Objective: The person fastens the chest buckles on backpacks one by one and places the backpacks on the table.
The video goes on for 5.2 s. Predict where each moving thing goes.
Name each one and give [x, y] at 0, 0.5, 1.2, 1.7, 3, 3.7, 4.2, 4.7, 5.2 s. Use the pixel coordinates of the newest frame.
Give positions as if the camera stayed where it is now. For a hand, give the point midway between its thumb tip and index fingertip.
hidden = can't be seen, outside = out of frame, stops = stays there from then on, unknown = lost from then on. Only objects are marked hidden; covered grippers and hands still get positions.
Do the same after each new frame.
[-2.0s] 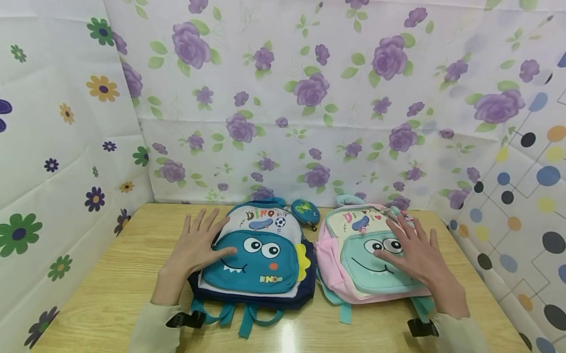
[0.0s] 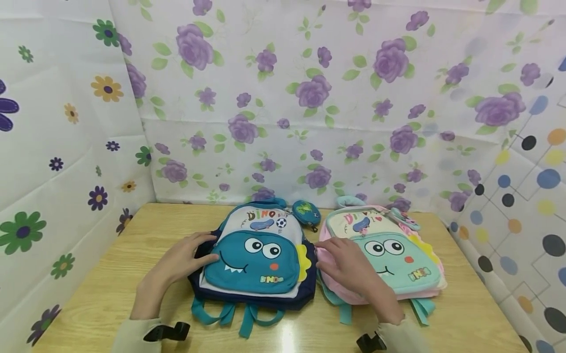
navy and teal dinosaur backpack: [256, 255] [256, 255] [256, 255] [254, 255] [252, 252] [250, 249] [249, 246] [245, 242] [239, 239]
left hand: [217, 244] [213, 243] [211, 244] [213, 245] [211, 234] [204, 219] [200, 216] [204, 216] [209, 214]
right hand: [312, 252] [306, 257] [296, 263] [292, 264] [290, 266] [288, 266] [287, 266] [281, 266] [273, 265]

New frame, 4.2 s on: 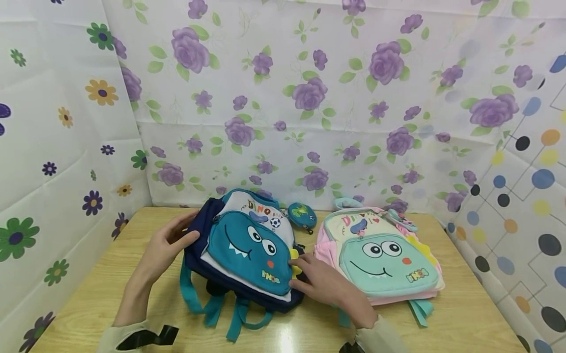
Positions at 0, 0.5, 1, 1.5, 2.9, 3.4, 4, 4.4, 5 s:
navy and teal dinosaur backpack: [246, 249] [242, 246] [236, 242] [233, 240] [235, 236] [237, 237] [244, 236] [251, 236] [259, 236]
left hand: [197, 220] [201, 219] [206, 217] [211, 212] [233, 203] [239, 204] [252, 204] [264, 205] [284, 210]
right hand: [285, 269] [279, 269] [271, 268] [263, 268] [247, 270] [262, 258] [289, 228] [295, 223] [301, 218]

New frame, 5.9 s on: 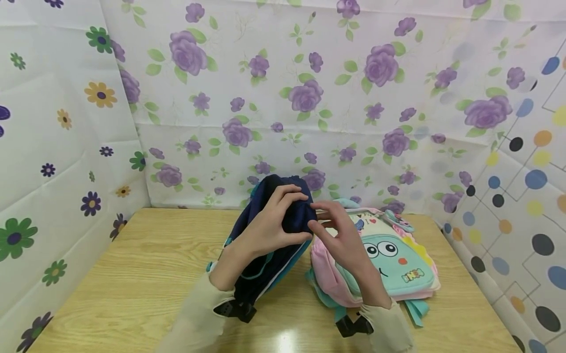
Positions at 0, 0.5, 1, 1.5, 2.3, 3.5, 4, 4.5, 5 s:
navy and teal dinosaur backpack: [267, 239] [270, 241] [273, 241] [274, 240] [275, 240] [272, 243] [271, 246] [267, 250] [259, 253]
left hand: [305, 217] [312, 214] [314, 216] [277, 218] [242, 233] [231, 244] [233, 249] [231, 250] [226, 251]
right hand: [306, 214] [310, 211] [313, 210] [314, 211] [315, 211] [317, 216] [317, 223] [313, 236] [304, 253]

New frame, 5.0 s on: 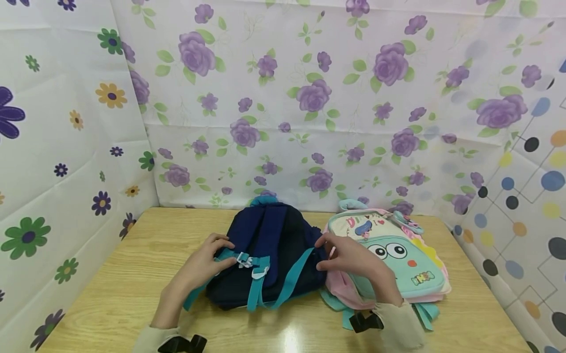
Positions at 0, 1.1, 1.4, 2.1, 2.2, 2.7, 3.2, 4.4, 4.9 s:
left hand: [234, 251] [226, 250] [227, 251] [236, 255] [237, 256] [242, 260] [241, 258] [229, 250] [226, 250]
right hand: [312, 254] [299, 267] [301, 266] [299, 257] [297, 256] [292, 258] [288, 261] [266, 260] [247, 258]

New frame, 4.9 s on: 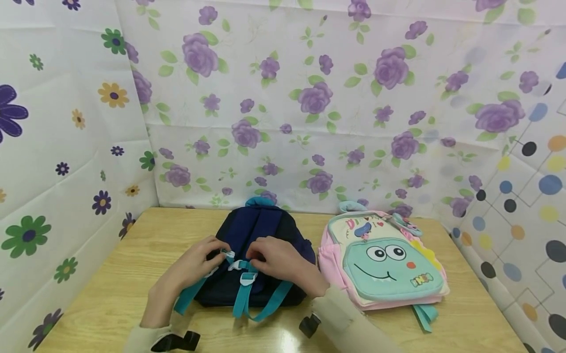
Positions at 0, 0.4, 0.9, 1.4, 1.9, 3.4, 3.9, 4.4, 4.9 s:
left hand: [227, 251] [225, 248] [225, 248] [225, 249] [226, 249] [231, 246] [236, 245] [242, 247] [244, 248]
right hand: [248, 258] [239, 261] [237, 265] [239, 264] [248, 261] [260, 251] [266, 245] stops

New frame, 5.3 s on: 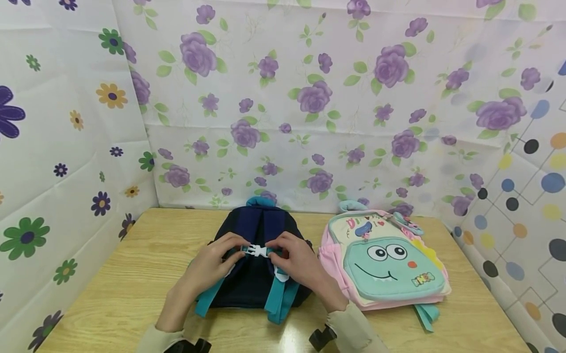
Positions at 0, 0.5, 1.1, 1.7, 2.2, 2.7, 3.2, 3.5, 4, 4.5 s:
left hand: [245, 249] [248, 249] [248, 252] [248, 253] [249, 255] [249, 255] [249, 261] [245, 263] [243, 259] [244, 258]
right hand: [265, 248] [265, 248] [264, 249] [262, 250] [261, 251] [266, 251] [262, 261] [264, 267] [276, 259] [298, 253]

